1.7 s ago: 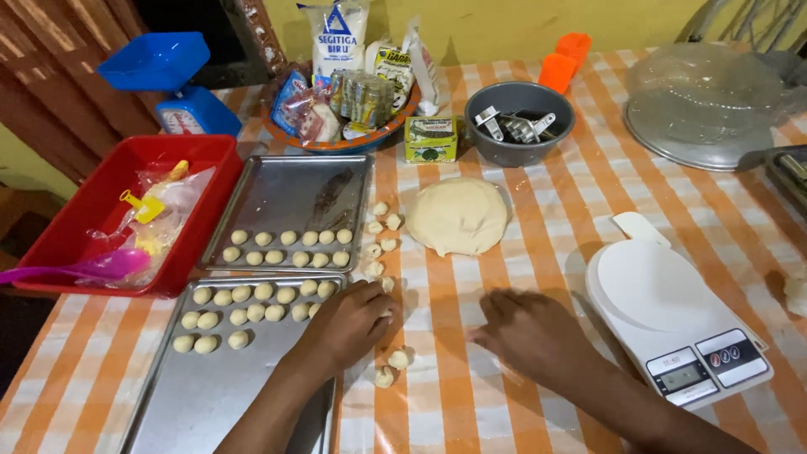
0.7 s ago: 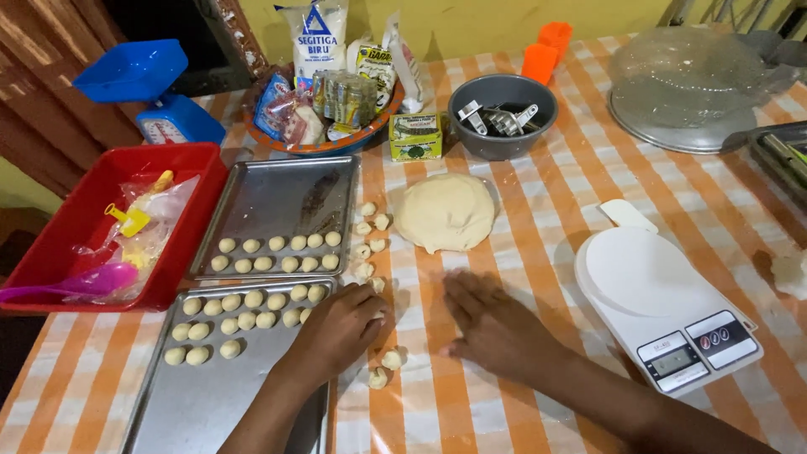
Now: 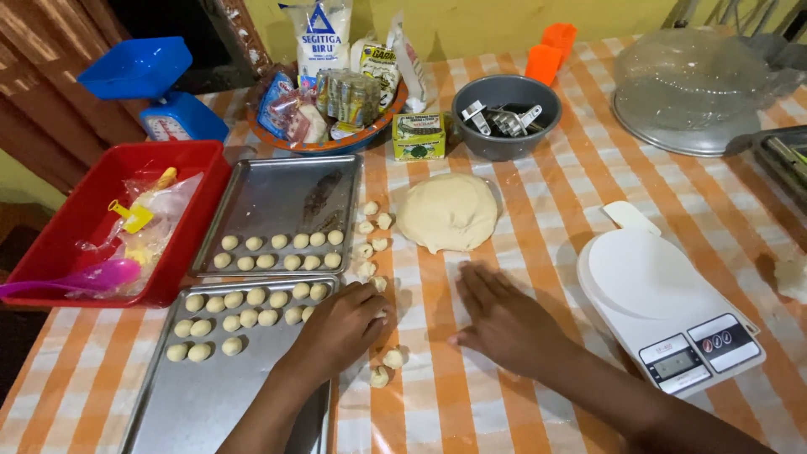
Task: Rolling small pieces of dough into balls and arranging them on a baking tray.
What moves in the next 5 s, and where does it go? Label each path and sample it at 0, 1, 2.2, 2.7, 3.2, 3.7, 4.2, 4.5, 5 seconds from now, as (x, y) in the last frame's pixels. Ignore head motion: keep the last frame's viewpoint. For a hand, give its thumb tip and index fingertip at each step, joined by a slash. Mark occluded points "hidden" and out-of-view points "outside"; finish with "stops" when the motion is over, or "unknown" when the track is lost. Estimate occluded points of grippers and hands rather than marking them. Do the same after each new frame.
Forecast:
right hand: (450, 345)/(458, 278) (446, 350)/(452, 282) (450, 350)/(460, 281) (448, 350)/(451, 276) (440, 378)/(432, 306) (447, 387)/(446, 310) (444, 376)/(452, 308) (458, 346)/(478, 281) (450, 344)/(461, 274)

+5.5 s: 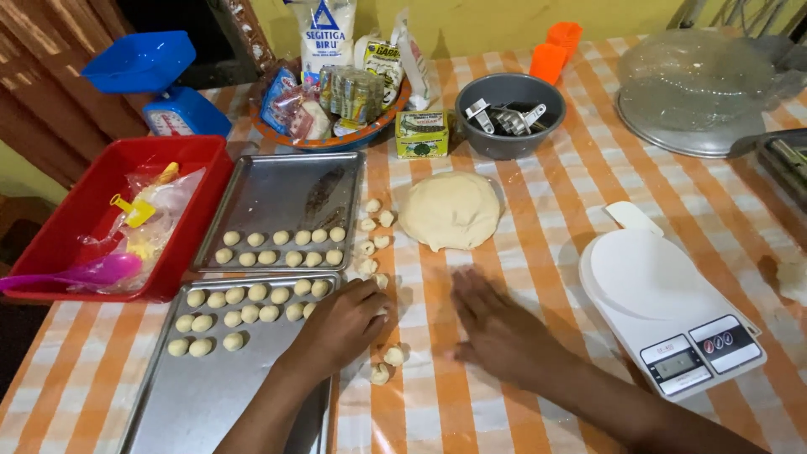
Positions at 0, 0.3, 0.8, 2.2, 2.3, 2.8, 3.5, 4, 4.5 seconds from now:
right hand: (446, 360)/(452, 288) (471, 359)/(477, 341) (465, 344)/(483, 278) (442, 373)/(446, 303) (442, 363)/(440, 293) (443, 369)/(439, 298) (453, 338)/(470, 273) (452, 342)/(463, 276) (442, 351)/(454, 286)

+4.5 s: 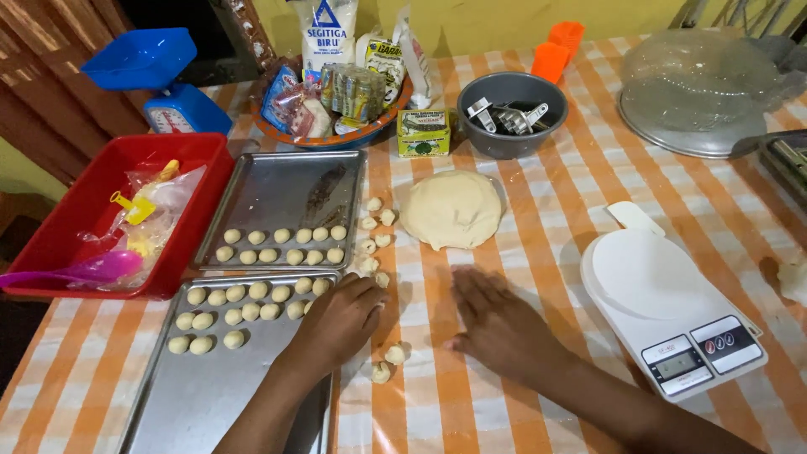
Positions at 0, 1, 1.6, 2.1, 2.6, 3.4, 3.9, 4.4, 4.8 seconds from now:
right hand: (443, 351)/(455, 285) (451, 357)/(453, 324) (450, 337)/(462, 282) (452, 338)/(460, 283) (456, 336)/(468, 272) (444, 362)/(446, 303) (470, 345)/(471, 339) (476, 336)/(471, 331) (461, 329)/(476, 274)

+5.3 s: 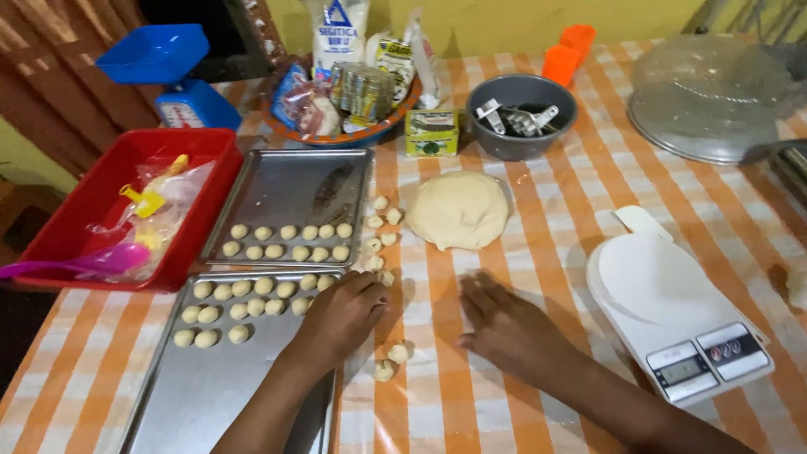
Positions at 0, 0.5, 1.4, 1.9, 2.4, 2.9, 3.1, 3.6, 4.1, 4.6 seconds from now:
left hand: (380, 299)/(381, 303) (378, 298)/(376, 309) (378, 297)/(380, 304) (379, 299)/(381, 304) (381, 305)/(379, 296) (378, 306)/(389, 300) (381, 298)/(389, 295) (391, 313)/(386, 297) (378, 303)/(386, 303) (372, 305)/(387, 302)
right hand: (458, 353)/(460, 293) (453, 354)/(456, 306) (490, 339)/(468, 338) (446, 350)/(450, 300) (451, 351)/(450, 295) (452, 341)/(458, 299) (468, 323)/(485, 297) (486, 325)/(484, 303) (464, 332)/(479, 284) (474, 335)/(488, 304)

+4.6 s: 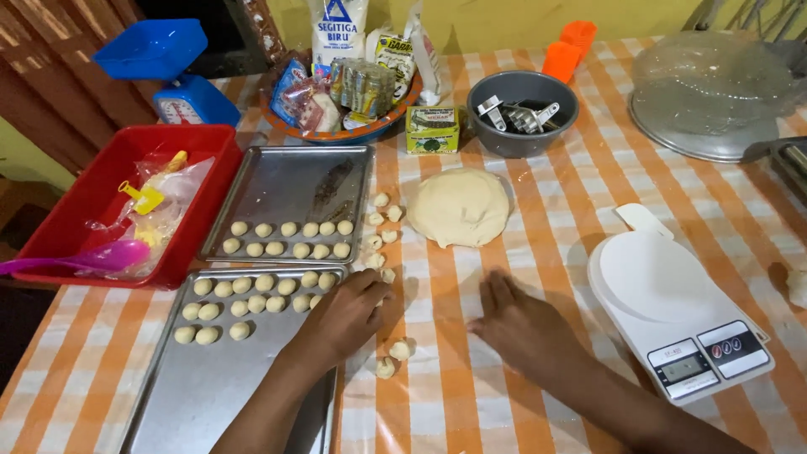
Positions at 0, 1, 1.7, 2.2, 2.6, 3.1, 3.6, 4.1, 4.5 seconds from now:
small smooth dough ball: hidden hidden hidden hidden hidden hidden (436, 310) (377, 272) (281, 290)
small dough piece: (382, 302) (383, 303) (383, 302) (383, 302) (392, 303) (403, 305) (397, 308) (391, 311) hidden
left hand: (373, 303)/(388, 300) (386, 304)/(388, 297) (383, 304)/(385, 301) (383, 304)/(387, 302) (381, 300)/(391, 300) (399, 312)/(407, 301) (433, 329)/(440, 288) (380, 287)/(377, 267) (273, 305)/(272, 293)
right hand: (474, 334)/(489, 304) (474, 329)/(487, 305) (454, 358)/(463, 295) (453, 339)/(464, 311) (467, 331)/(483, 283) (514, 311)/(482, 312) (446, 303)/(429, 278) (437, 318)/(417, 298) (400, 322)/(392, 317)

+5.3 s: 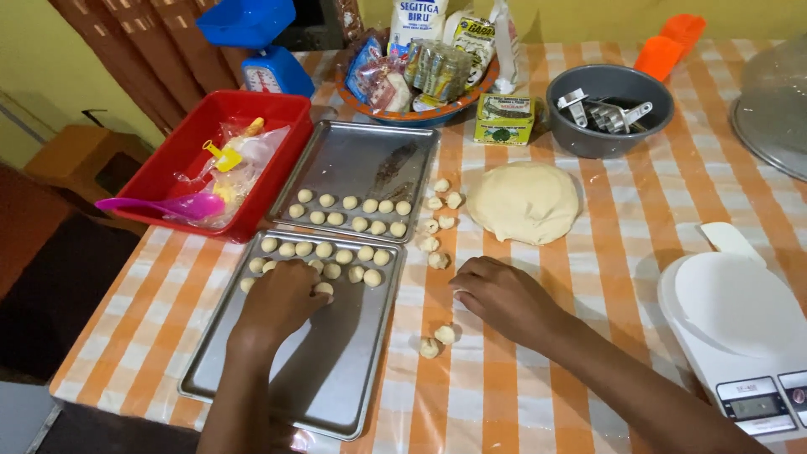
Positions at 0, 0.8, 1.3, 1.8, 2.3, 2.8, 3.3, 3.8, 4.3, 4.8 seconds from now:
small dough piece: (438, 260) (435, 269) (433, 275) (436, 280) hidden hidden hidden (440, 275) stops
left hand: (326, 298)/(311, 301) (436, 274)/(447, 267) (432, 284)/(432, 270) (421, 283)/(429, 278) (412, 279)/(442, 269) (409, 279)/(433, 276) (399, 281)/(440, 272) (429, 277)/(432, 276) (432, 283)/(428, 275) (435, 287)/(434, 269)
right hand: (462, 295)/(458, 292) (533, 290)/(510, 273) (531, 305)/(520, 278) (505, 322)/(532, 279) (508, 338)/(522, 298) (492, 362)/(523, 293) (499, 359)/(518, 319) (513, 358)/(505, 350) (504, 326)/(530, 264) (484, 355)/(493, 293)

